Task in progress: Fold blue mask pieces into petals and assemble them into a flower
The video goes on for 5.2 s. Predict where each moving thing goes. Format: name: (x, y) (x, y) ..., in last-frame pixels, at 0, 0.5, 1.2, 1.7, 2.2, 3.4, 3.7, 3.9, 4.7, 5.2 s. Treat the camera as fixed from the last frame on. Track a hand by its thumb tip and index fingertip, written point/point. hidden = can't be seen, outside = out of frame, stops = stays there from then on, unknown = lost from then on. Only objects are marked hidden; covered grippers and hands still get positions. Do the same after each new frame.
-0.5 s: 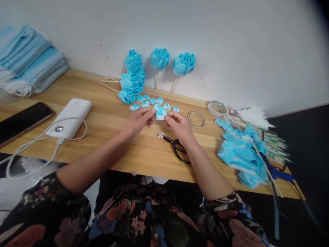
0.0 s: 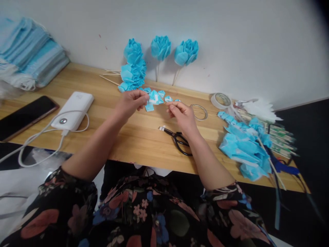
folded blue mask petal: (155, 98) (126, 107) stops
square blue and white mask piece: hidden hidden hidden hidden hidden (169, 105) (171, 109) (172, 110) (172, 116) (193, 109)
left hand: (149, 98)/(146, 103) (122, 106)/(121, 109) (123, 103)/(121, 104) (123, 103)/(121, 104) (123, 104)/(120, 105) (173, 105)/(166, 107) (168, 103)/(162, 111) (167, 102)/(166, 103) (166, 103)/(163, 110) (171, 110)/(172, 114)
right hand: (170, 105)/(165, 106) (170, 105)/(166, 106) (230, 107)/(228, 105) (237, 124)/(235, 127) unknown

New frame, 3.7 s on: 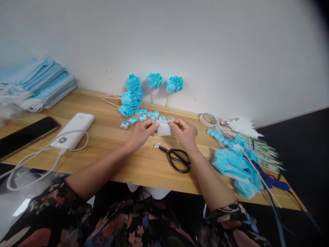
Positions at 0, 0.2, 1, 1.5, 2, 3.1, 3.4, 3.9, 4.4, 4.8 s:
square blue and white mask piece: (164, 128) (164, 130) (165, 134) (183, 128) (169, 133) (164, 131) (162, 131) (166, 128) (164, 130) (169, 123)
left hand: (161, 123)/(156, 130) (160, 122)/(160, 123) (159, 124)/(157, 129) (163, 130)/(165, 132) (167, 135)/(165, 139) (163, 129)/(158, 138) (162, 130)/(159, 135) (160, 130)/(159, 134) (163, 132)/(159, 135) (158, 123)/(157, 128)
right hand: (170, 123)/(169, 126) (171, 126)/(170, 129) (170, 126)/(170, 129) (172, 125)/(176, 123) (173, 122)/(170, 128) (169, 125)/(164, 128) (165, 129)/(161, 128) (169, 126)/(166, 131) (167, 127)/(164, 128) (179, 120)/(179, 122)

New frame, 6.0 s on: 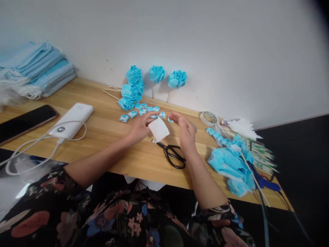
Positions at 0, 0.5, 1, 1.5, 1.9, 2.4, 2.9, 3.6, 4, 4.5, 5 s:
square blue and white mask piece: (159, 129) (162, 132) (163, 133) (167, 135) (167, 134) (166, 133) (164, 135) (166, 135) (166, 134) (168, 131) (166, 130)
left hand: (158, 126)/(161, 114) (156, 128)/(164, 115) (158, 128)/(167, 115) (162, 133)/(174, 119) (162, 132)/(173, 115) (162, 131)/(165, 121) (162, 128)/(163, 132) (162, 130)/(160, 134) (162, 130)/(159, 134) (163, 130)/(160, 132) (165, 131)/(161, 133)
right hand: (179, 118)/(170, 115) (170, 121)/(167, 124) (168, 125)/(166, 127) (173, 126)/(170, 131) (174, 125)/(171, 131) (172, 126)/(169, 129) (168, 126)/(167, 129) (172, 123)/(171, 129) (172, 121)/(171, 129) (176, 119)/(175, 126) (172, 121)/(169, 124)

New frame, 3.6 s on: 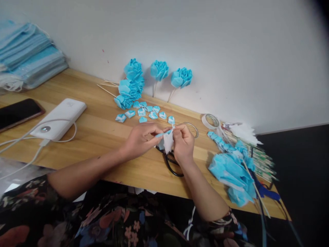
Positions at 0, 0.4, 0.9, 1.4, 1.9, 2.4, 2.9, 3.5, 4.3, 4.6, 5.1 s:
square blue and white mask piece: (167, 141) (167, 139) (169, 135) (166, 134) (170, 131) (164, 131) (166, 125) (161, 126) (166, 135) (166, 135) (162, 122)
left hand: (163, 135)/(160, 140) (162, 134)/(159, 138) (164, 134)/(160, 135) (166, 136)/(161, 137) (162, 128)/(157, 134) (162, 130)/(156, 133) (164, 128)/(167, 129) (158, 124)/(157, 122) (161, 123)/(162, 127) (161, 126)/(157, 133) (156, 116)/(153, 120)
right hand: (174, 128)/(172, 134) (175, 125)/(172, 133) (179, 123)/(177, 131) (174, 125)/(171, 128) (179, 122)/(176, 124) (173, 124)/(171, 122) (169, 128)/(174, 112) (176, 125)/(178, 109) (169, 125)/(168, 130) (171, 124)/(170, 132) (181, 119)/(170, 119)

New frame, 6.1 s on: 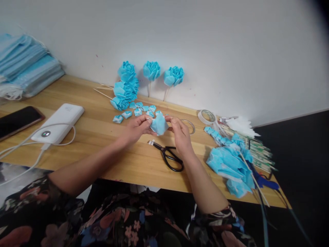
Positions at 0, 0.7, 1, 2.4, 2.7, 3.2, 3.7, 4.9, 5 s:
square blue and white mask piece: (159, 123) (157, 121) (156, 121) (160, 129) (160, 129) (162, 129) (160, 132) (156, 128) (156, 128)
left hand: (156, 120)/(152, 124) (151, 115)/(148, 121) (150, 115)/(147, 121) (157, 124)/(153, 128) (157, 123)/(154, 127) (156, 123)/(155, 120) (157, 126)/(152, 128) (154, 122)/(150, 125) (154, 122)/(150, 126)
right hand: (172, 118)/(164, 122) (164, 122)/(164, 125) (164, 122)/(165, 126) (158, 127)/(157, 123) (159, 126)/(160, 128) (160, 125)/(163, 130) (160, 125)/(162, 129) (163, 123)/(161, 120) (165, 121)/(163, 115)

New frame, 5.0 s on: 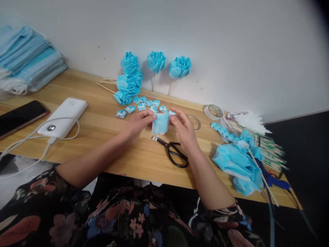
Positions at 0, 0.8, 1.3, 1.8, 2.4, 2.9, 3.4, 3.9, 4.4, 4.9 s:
left hand: (159, 116)/(154, 121) (158, 115)/(153, 118) (160, 116)/(154, 118) (155, 111)/(151, 117) (157, 111)/(150, 116) (156, 110)/(154, 117) (162, 119)/(163, 114) (164, 128)/(165, 117) (158, 117)/(159, 115) (160, 122)/(159, 121)
right hand: (170, 116)/(168, 110) (173, 115)/(169, 117) (167, 118)/(168, 122) (165, 120)/(168, 125) (174, 112)/(167, 111) (165, 120)/(165, 119) (173, 117)/(165, 114) (171, 114)/(168, 120) stops

